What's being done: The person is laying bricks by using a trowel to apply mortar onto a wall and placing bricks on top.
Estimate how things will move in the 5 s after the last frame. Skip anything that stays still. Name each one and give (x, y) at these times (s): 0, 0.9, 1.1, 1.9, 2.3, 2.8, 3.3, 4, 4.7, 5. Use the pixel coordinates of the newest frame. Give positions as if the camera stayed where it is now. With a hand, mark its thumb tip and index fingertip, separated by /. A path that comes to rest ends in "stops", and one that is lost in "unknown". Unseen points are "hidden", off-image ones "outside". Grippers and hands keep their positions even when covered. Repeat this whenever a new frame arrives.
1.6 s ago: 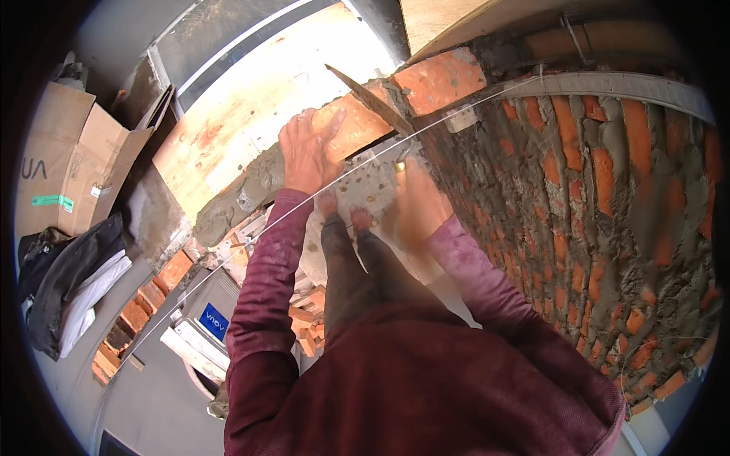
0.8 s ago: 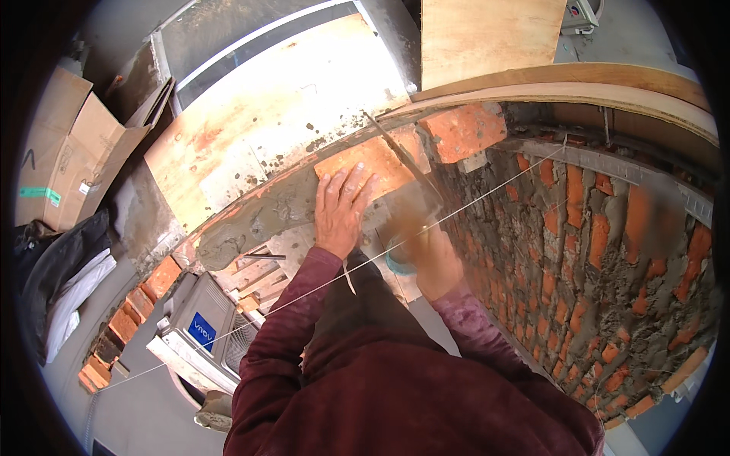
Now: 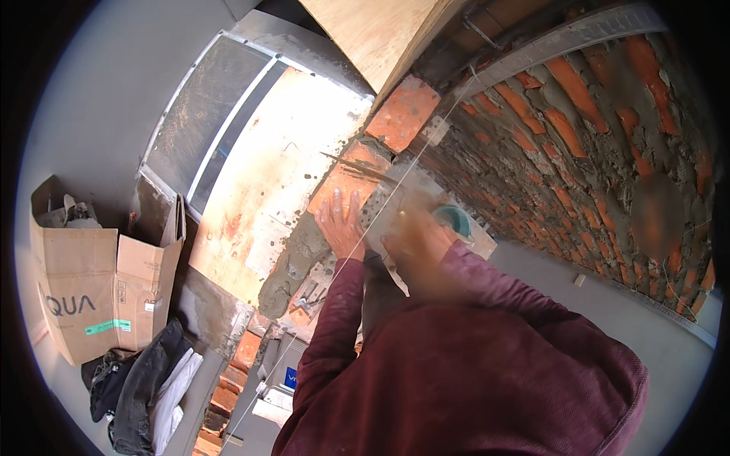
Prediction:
steel trowel with wooden handle: (371, 174) (385, 197) (456, 202) (335, 138) (312, 169) (307, 180) (282, 221) (494, 175) (436, 173) (390, 136)
left hand: (353, 214)/(356, 192) (354, 215)/(355, 195) (360, 216)/(355, 191) (381, 211)/(373, 181) (385, 206)/(374, 179) (386, 203)/(376, 177) (388, 208)/(374, 181) (362, 212)/(363, 184) (370, 338)/(356, 330) (381, 291)/(363, 274)
right hand: (403, 235)/(404, 207) (411, 234)/(409, 210) (504, 261)/(504, 235) (380, 133)/(378, 126) (349, 154)/(352, 146) (343, 157)/(338, 154) (310, 175)/(303, 184) (565, 251)/(540, 227) (470, 225)/(462, 209) (430, 182)/(427, 167)

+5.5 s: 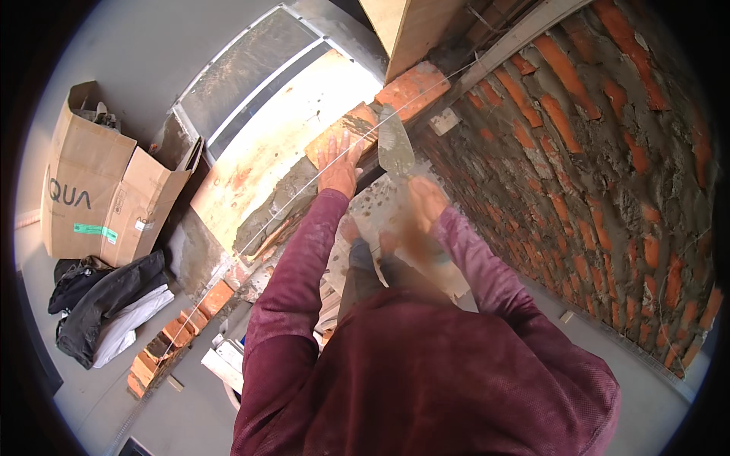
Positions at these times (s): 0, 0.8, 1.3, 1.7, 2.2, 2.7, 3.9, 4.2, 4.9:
steel trowel with wooden handle: (395, 146) (399, 135) (390, 190) (395, 143) (503, 152) (360, 119) (366, 126) (411, 164) (363, 254)
left hand: (358, 170)/(361, 138) (353, 169)/(362, 141) (351, 166)/(365, 143) (358, 171)/(368, 143) (364, 172)/(370, 144) (366, 166)/(370, 141) (355, 162)/(343, 135) (379, 250)/(360, 230) (397, 336)/(384, 339)
right hand: (414, 177)/(407, 184) (412, 187)/(414, 185) (410, 218)/(404, 232) (422, 175)/(421, 189) (517, 215)/(526, 198) (389, 109)/(369, 106) (408, 165)/(408, 158) (456, 205)/(455, 197) (397, 267)/(396, 254)

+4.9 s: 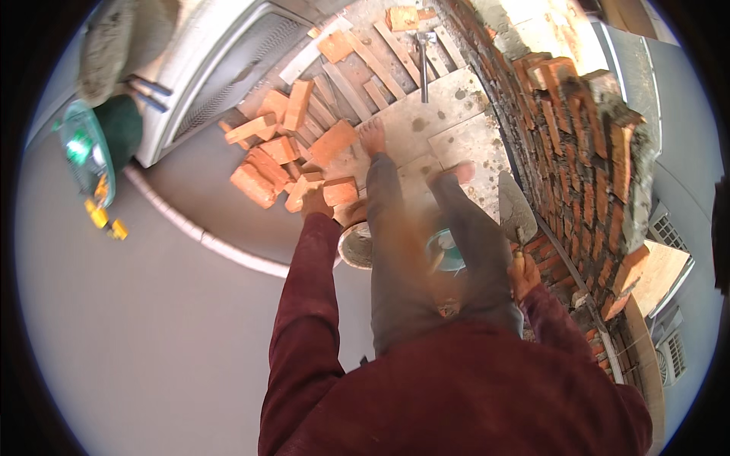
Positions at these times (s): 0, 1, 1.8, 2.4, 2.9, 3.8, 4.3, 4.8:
steel trowel with wooden handle: (516, 211) (477, 185) (595, 308) (574, 313) (654, 258) (655, 239) (651, 226) (647, 225)
orange clay brick: (306, 192) (293, 211) (604, 300) (644, 216) (638, 213) (640, 204) (637, 206) (639, 210)
left hand: (332, 211)/(319, 187) (280, 200)/(292, 205) (571, 293)/(628, 274) (628, 202)/(653, 210) (623, 194)/(648, 207) (626, 180)/(652, 189) (623, 179)/(647, 188) (622, 180)/(649, 195)
right hand: (511, 268)/(516, 259) (439, 264)/(440, 231) (588, 310)/(577, 285) (537, 344)/(539, 338) (620, 280)/(623, 276) (627, 268)/(628, 260) (622, 263)/(621, 253) (617, 264)/(618, 258)

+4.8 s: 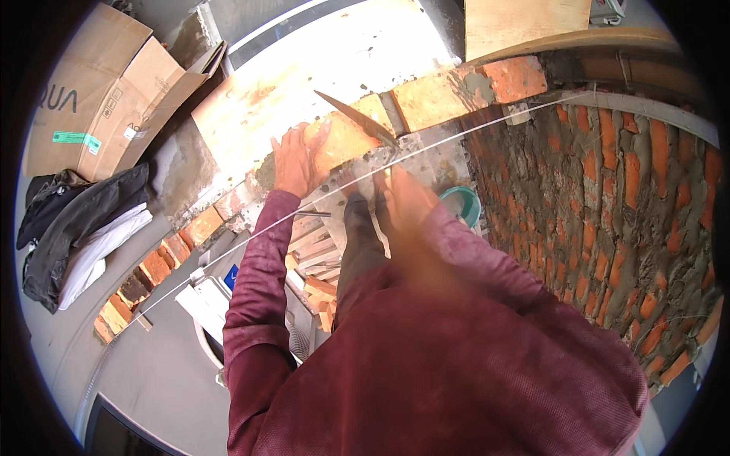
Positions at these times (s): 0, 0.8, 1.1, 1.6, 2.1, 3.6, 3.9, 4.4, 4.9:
steel trowel with wooden handle: (362, 120) (401, 51) (365, 80) (322, 96) (399, 94) (403, 173) (369, 174) (387, 145) (407, 152)
left hand: (323, 173)/(329, 123) (401, 173)/(392, 128) (407, 167)/(394, 128) (406, 164)/(395, 126) (379, 243)/(373, 227) (341, 337)/(342, 338) (346, 339)/(343, 335) (365, 347)/(363, 345) (359, 327)/(357, 325)
right hand: (391, 195)/(396, 176) (460, 78)/(456, 68) (411, 103)/(417, 102) (391, 85)/(374, 83) (499, 111)/(459, 82) (459, 203)/(455, 188) (415, 182)/(407, 171) (435, 142)/(431, 142) (461, 170)/(457, 165)

